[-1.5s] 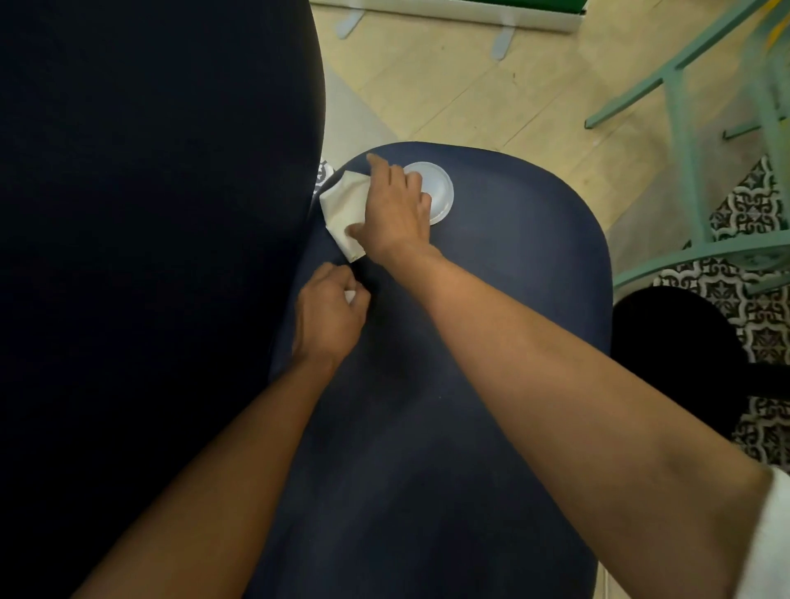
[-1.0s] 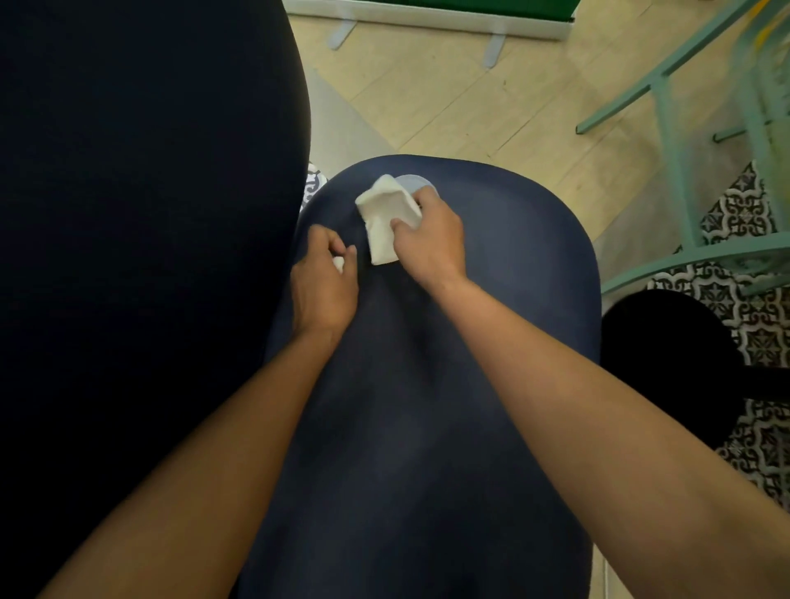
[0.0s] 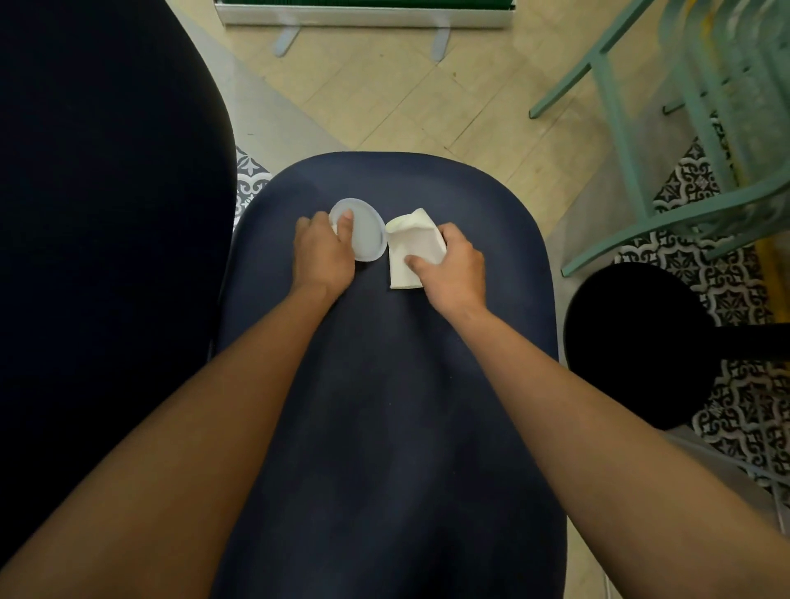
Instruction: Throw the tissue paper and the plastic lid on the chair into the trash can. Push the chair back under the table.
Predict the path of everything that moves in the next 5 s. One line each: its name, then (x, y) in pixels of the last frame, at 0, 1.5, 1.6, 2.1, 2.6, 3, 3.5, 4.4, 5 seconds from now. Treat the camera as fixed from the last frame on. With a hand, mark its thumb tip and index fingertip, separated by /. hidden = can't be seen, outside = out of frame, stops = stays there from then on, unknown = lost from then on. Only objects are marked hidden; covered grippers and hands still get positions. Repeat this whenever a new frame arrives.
white folded tissue paper: (413, 247) outside outside outside outside outside outside outside outside
round translucent plastic lid: (358, 230) outside outside outside outside outside outside hidden hidden
left hand: (344, 207)/(331, 229) outside outside outside outside outside outside outside unknown
right hand: (408, 254)/(425, 240) outside outside outside outside outside outside outside unknown

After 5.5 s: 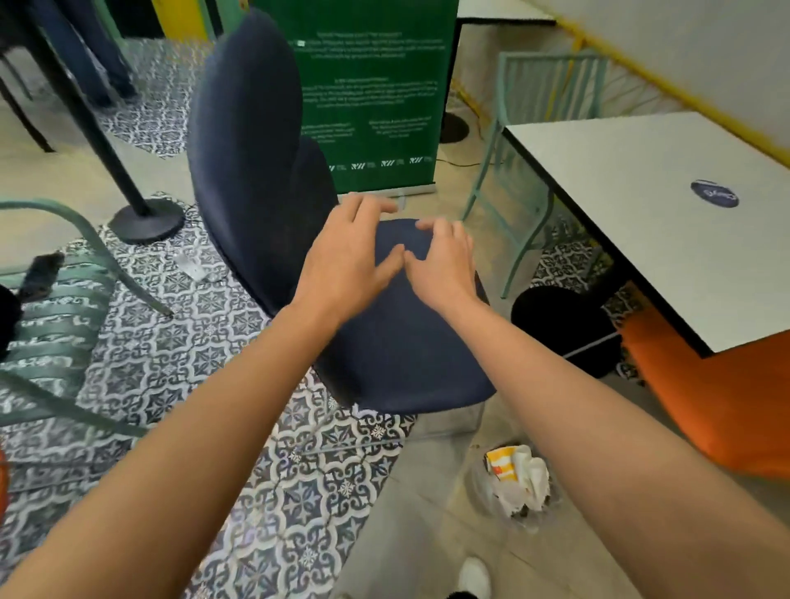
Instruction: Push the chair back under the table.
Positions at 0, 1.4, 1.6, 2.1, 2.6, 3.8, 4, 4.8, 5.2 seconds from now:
navy blue padded chair: (327, 272) (223, 173) (201, 161) (195, 144) (164, 121) (232, 117) (249, 118) (294, 120) (293, 114)
left hand: (401, 244)/(393, 205) (221, 60)/(227, 82) (224, 61)/(232, 83) (226, 61)/(239, 87) (228, 56)/(223, 78) (292, 62)/(289, 82) (314, 69)/(311, 88) (357, 67)/(354, 90) (347, 44)/(349, 69)
right hand: (403, 247)/(418, 222) (238, 61)/(265, 58) (237, 66)/(266, 68) (239, 79)/(241, 100) (205, 61)/(221, 99) (262, 94)/(290, 101) (274, 92)/(308, 104) (324, 92)/(353, 106) (322, 82)/(366, 118)

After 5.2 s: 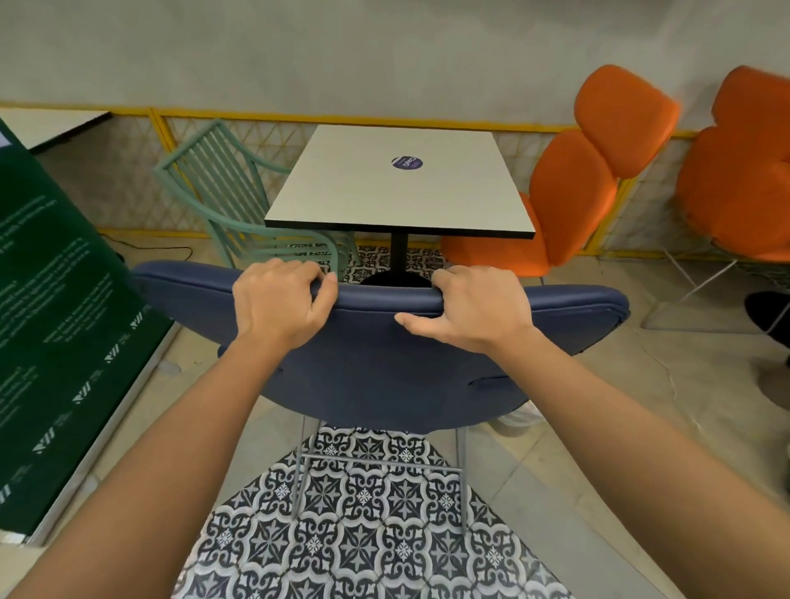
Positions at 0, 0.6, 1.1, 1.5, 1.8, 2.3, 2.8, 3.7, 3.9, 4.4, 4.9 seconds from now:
navy blue padded chair: (383, 371) (356, 352) (363, 333) (369, 315) (374, 301) (384, 284) (387, 280) (390, 260) stops
left hand: (329, 265)/(313, 286) (332, 259)/(316, 281) (342, 244)/(325, 265) (349, 229)/(333, 249) (354, 219)/(339, 239) (363, 205)/(349, 226) (354, 205)/(338, 227) (359, 193)/(344, 215) (358, 194)/(343, 216) (322, 192)/(316, 215) (319, 189)/(318, 208)
right hand: (400, 312)/(444, 298) (432, 265)/(458, 291) (435, 247)/(462, 272) (437, 231)/(460, 255) (441, 219)/(462, 243) (444, 206)/(465, 229) (449, 208)/(466, 233) (451, 193)/(467, 217) stops

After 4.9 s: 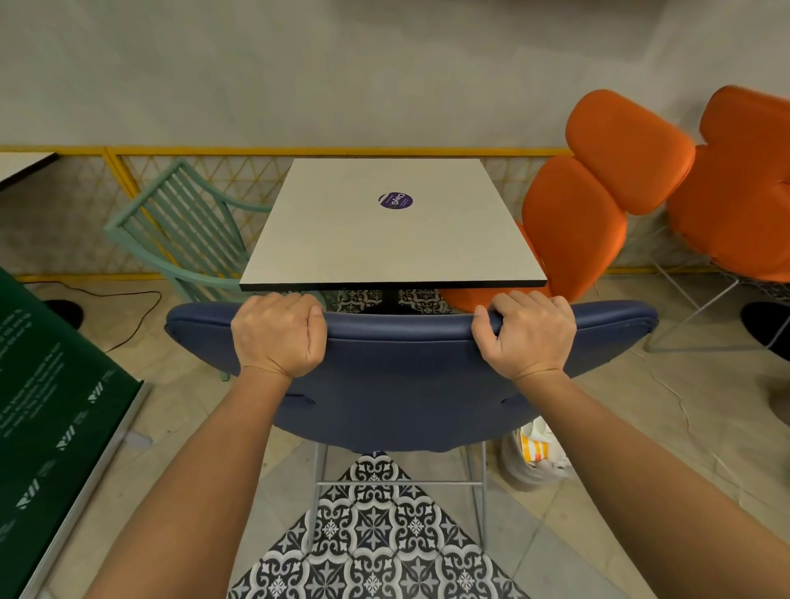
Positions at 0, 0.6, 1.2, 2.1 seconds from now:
navy blue padded chair: (404, 390) (412, 398) (417, 400) (432, 405)
left hand: (310, 300)/(308, 317) (312, 306)/(306, 330) (311, 307)/(306, 331) (453, 260)/(434, 227)
right hand: (482, 298)/(496, 319) (482, 303)/(496, 321) (480, 306)/(498, 329) (509, 263)/(522, 226)

